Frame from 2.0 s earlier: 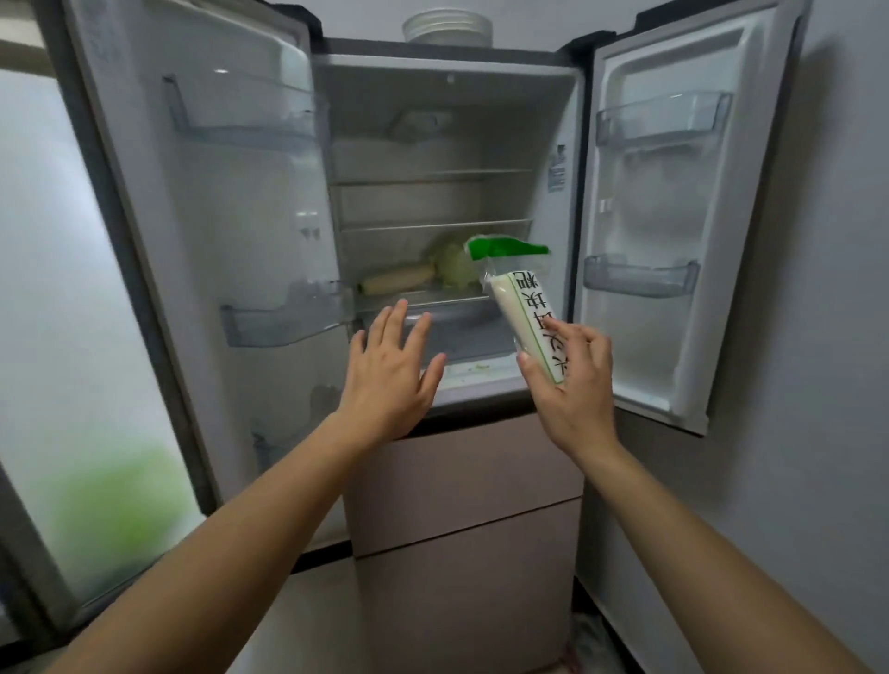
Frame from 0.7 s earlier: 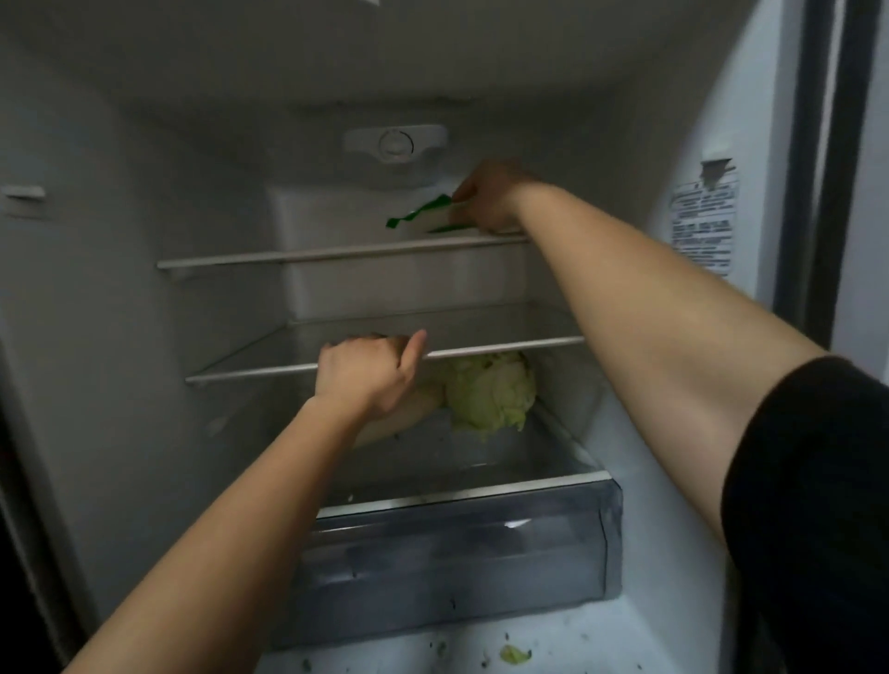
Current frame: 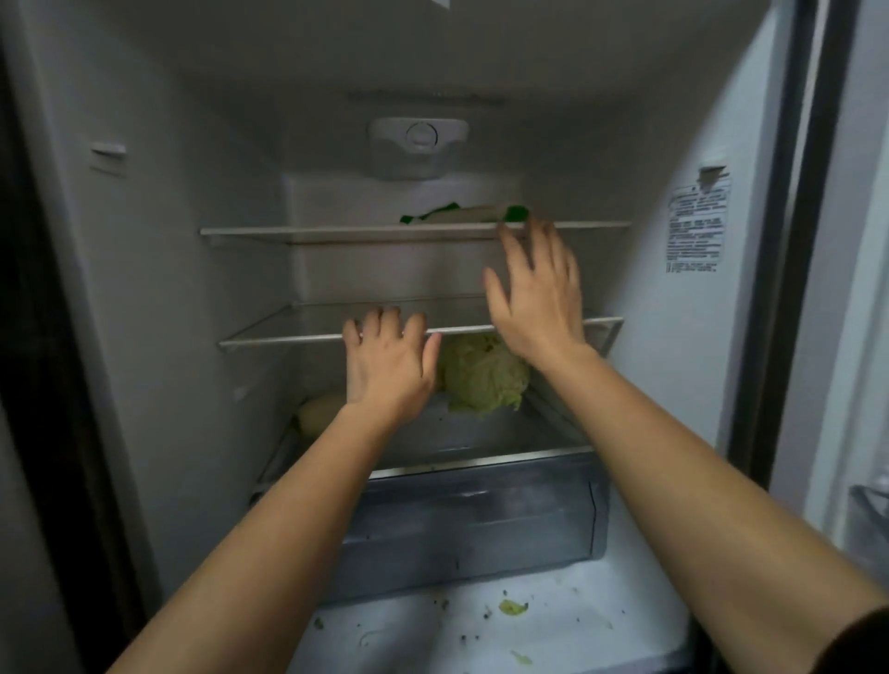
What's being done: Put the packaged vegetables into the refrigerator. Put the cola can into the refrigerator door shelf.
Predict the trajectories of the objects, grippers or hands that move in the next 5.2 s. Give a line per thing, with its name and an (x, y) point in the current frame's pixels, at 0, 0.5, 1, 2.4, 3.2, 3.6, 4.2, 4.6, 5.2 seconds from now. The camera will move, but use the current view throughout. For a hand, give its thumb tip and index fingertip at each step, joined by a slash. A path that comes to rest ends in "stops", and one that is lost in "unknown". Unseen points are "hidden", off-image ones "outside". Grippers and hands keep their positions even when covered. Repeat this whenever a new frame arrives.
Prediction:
left hand: (433, 337)/(415, 328) (392, 432)/(365, 379) outside unknown
right hand: (492, 273)/(509, 235) (509, 407)/(539, 340) outside unknown

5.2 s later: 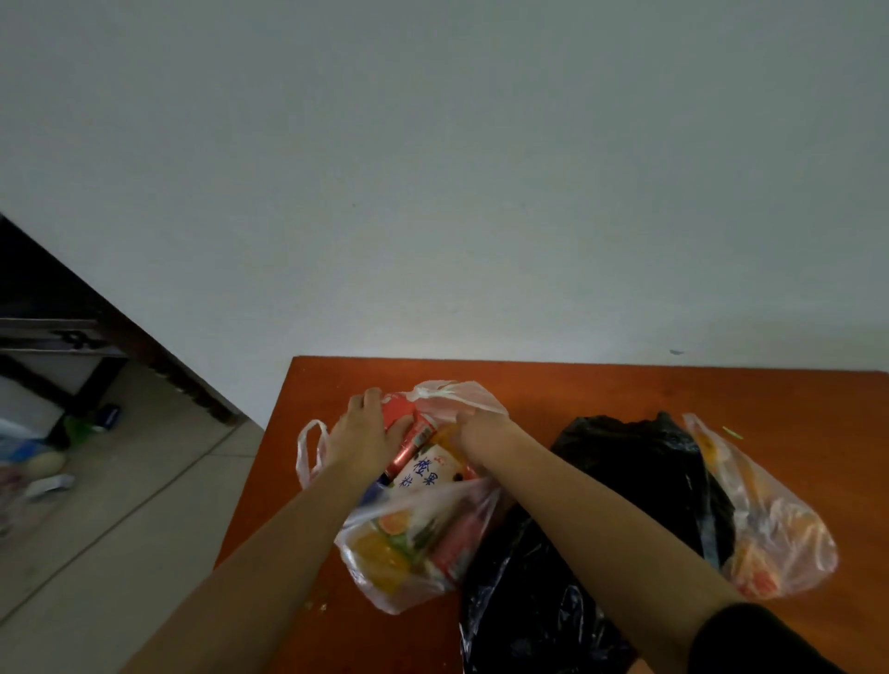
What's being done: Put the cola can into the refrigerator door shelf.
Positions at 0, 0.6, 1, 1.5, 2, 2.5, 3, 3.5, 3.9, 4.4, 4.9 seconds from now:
red cola can: (396, 416) (320, 396) (536, 427) hidden hidden hidden hidden hidden hidden hidden hidden
red cola can: hidden (410, 426) (761, 583) hidden hidden hidden hidden hidden hidden hidden hidden
left hand: (408, 411)/(381, 393) (303, 363)/(300, 374) (528, 387)/(516, 390) unknown
right hand: (460, 433)/(464, 429) (410, 412)/(438, 393) (877, 600)/(779, 569) unknown

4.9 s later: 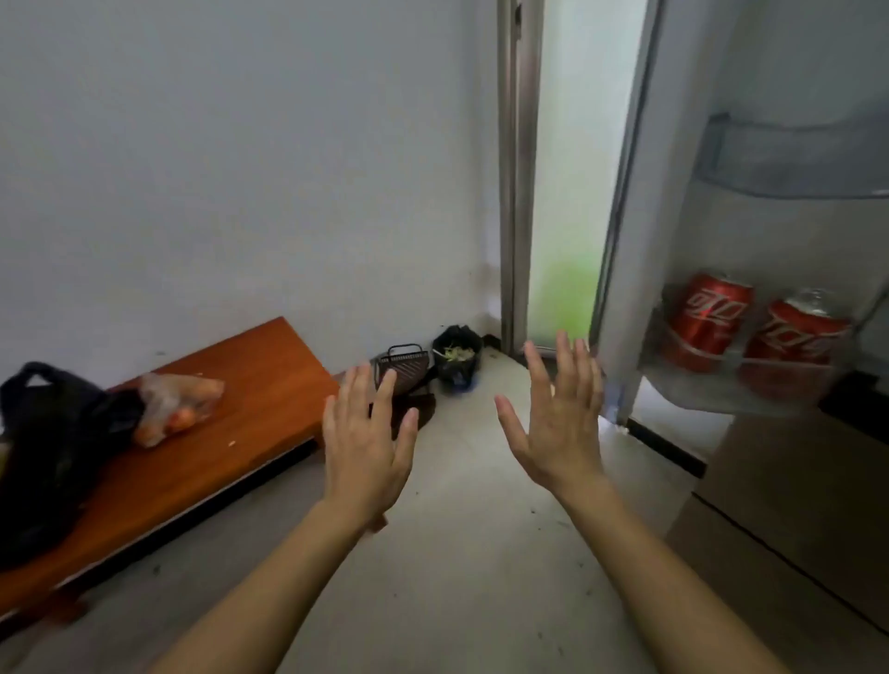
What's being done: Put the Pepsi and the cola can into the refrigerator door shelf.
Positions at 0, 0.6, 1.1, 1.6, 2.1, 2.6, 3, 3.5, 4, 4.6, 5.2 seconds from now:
blue Pepsi can: hidden hidden hidden outside outside outside outside outside outside outside (236, 490)
left hand: (409, 411)/(389, 375) outside outside outside outside outside outside outside outside outside (110, 461)/(260, 431)
right hand: (502, 398)/(534, 345) (80, 419)/(99, 372) outside outside outside outside outside outside outside outside outside

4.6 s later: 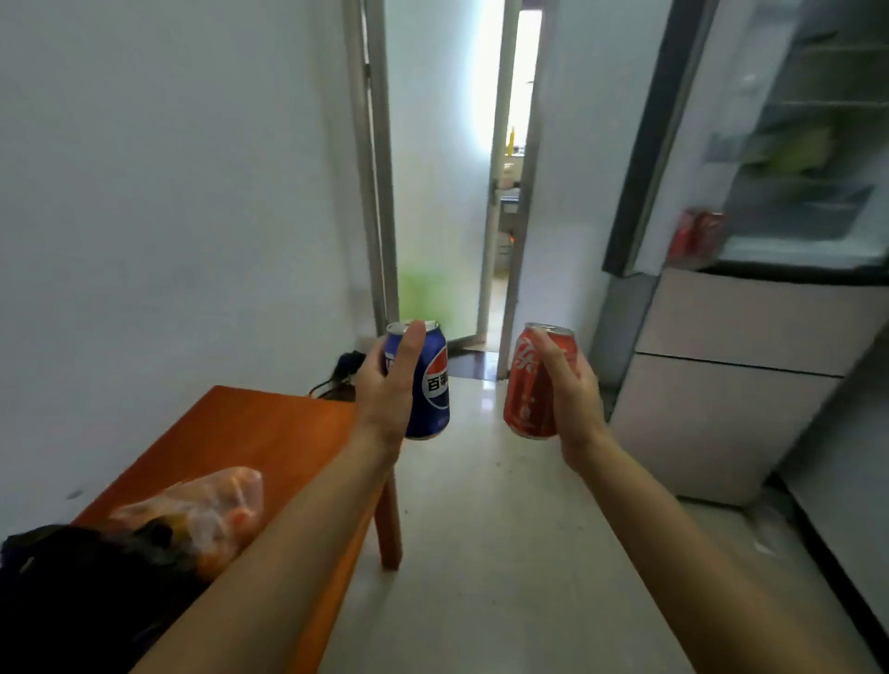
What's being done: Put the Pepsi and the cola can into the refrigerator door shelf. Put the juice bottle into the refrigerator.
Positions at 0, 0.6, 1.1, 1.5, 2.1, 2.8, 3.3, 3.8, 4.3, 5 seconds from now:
blue Pepsi can: (418, 379) (767, 277) (789, 158) (777, 96) (743, 114) (745, 122) (744, 124) hidden hidden hidden
red cola can: (539, 381) (887, 297) (863, 179) (845, 99) (757, 113) (751, 124) (771, 121) hidden hidden hidden
left hand: (424, 322)/(425, 337) (817, 234)/(778, 240) (816, 125)/(803, 134) (806, 70)/(781, 74) (770, 82)/(741, 91) (768, 87)/(733, 82) (686, 210)/(658, 192) (565, 339)/(520, 334) (399, 581)/(302, 639) outside
right hand: (531, 336)/(536, 341) outside/(882, 268) (871, 142)/(863, 155) (858, 67)/(852, 77) (767, 89)/(759, 88) (779, 94)/(763, 89) (704, 199)/(718, 166) (566, 305)/(553, 259) (399, 431)/(362, 378) outside

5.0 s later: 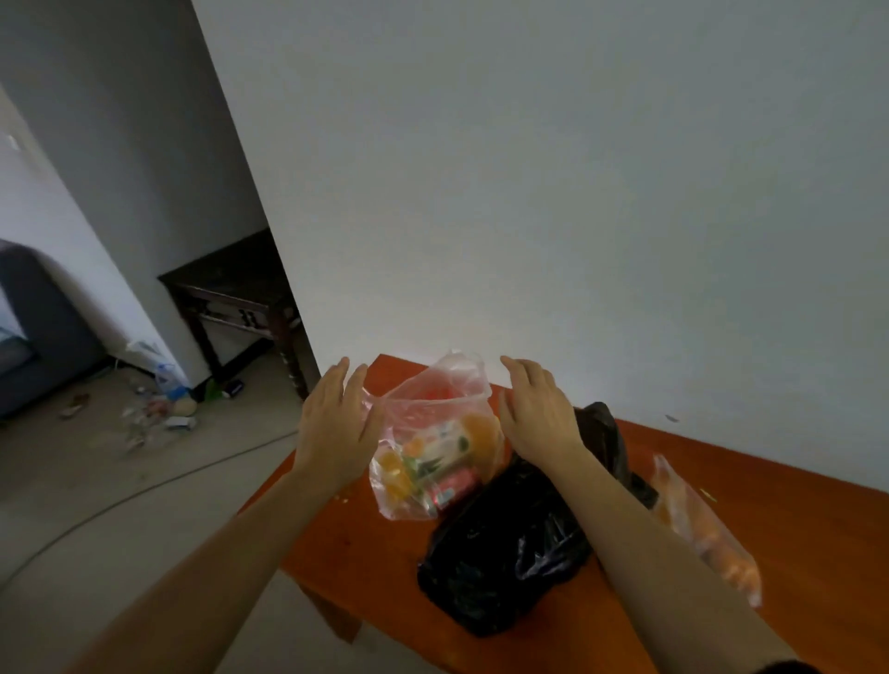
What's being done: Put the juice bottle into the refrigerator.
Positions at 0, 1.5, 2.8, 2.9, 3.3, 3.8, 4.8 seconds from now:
large orange juice bottle: (433, 453) (440, 446) (441, 440) (441, 440) (431, 396) (429, 359) (458, 238)
large translucent plastic grocery bag: (433, 442) (443, 445) (446, 473) (448, 473) (432, 437) (429, 442) (414, 384)
left hand: (380, 397)/(363, 369) (477, 442)/(462, 428) (508, 419)/(498, 431) (510, 429)/(498, 433) (477, 380)/(471, 378) (447, 362)/(443, 344) (482, 215)/(474, 185)
right hand: (507, 398)/(508, 363) (521, 399)/(517, 403) (506, 443)/(515, 450) (515, 443)/(517, 448) (495, 404)/(494, 406) (460, 419)/(469, 399) (441, 281)/(503, 254)

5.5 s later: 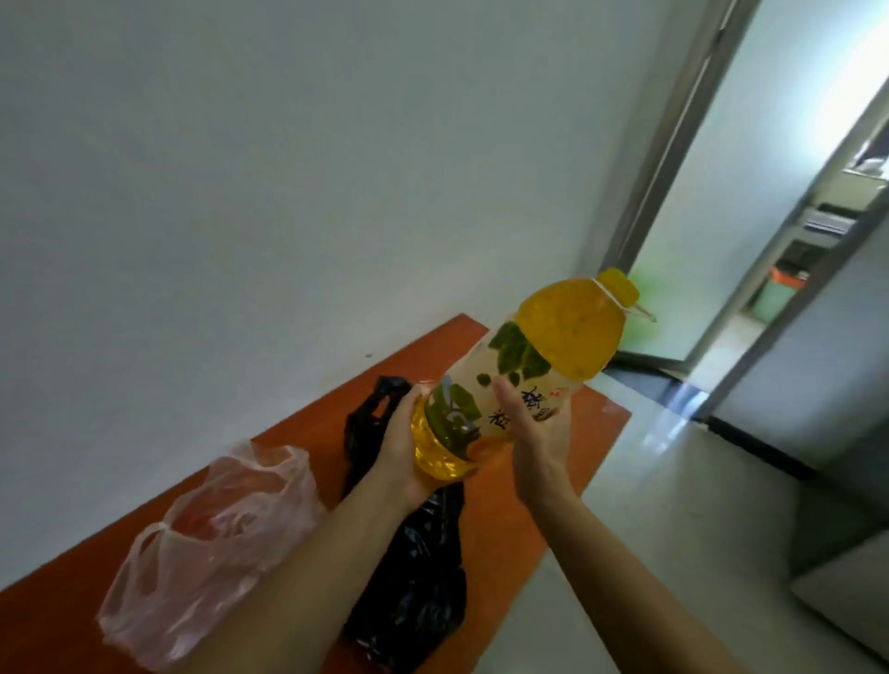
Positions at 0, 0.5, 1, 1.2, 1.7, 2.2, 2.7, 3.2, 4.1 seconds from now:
large orange juice bottle: (517, 372) outside hidden outside outside outside outside outside outside
left hand: (425, 388)/(471, 403) (880, 471)/outside outside outside outside outside outside outside outside
right hand: (491, 383)/(523, 358) outside unknown

